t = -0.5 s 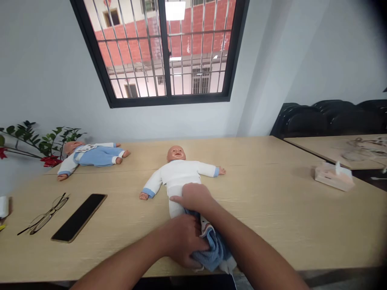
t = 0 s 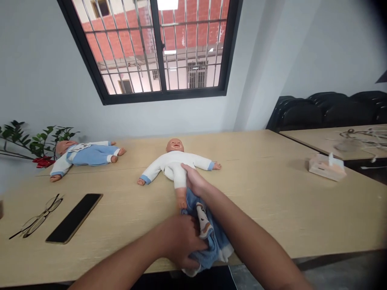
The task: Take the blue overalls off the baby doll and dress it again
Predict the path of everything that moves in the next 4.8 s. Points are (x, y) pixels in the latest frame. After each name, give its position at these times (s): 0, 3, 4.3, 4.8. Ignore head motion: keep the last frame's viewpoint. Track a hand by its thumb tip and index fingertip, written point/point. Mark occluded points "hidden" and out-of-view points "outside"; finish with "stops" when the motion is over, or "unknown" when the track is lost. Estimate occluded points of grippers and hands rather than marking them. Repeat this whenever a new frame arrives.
blue overalls: (207, 235) (173, 205) (180, 190) (178, 198)
left hand: (198, 263)/(198, 247) (166, 186)/(162, 172) (161, 216)/(154, 210) (164, 186)/(168, 175)
right hand: (181, 163)/(174, 170) (186, 161)/(172, 164) (187, 163)/(185, 158) (173, 189)/(168, 180)

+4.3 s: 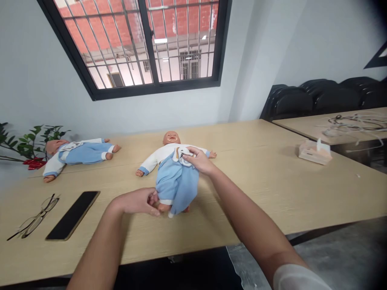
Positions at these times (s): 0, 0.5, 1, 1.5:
blue overalls: (177, 182) (175, 190) (178, 183) (174, 184)
left hand: (159, 207)/(153, 202) (161, 179)/(164, 168) (175, 184)/(164, 155) (168, 175)/(169, 170)
right hand: (182, 156)/(180, 151) (169, 181)/(164, 173) (177, 153)/(174, 162) (175, 172)/(172, 172)

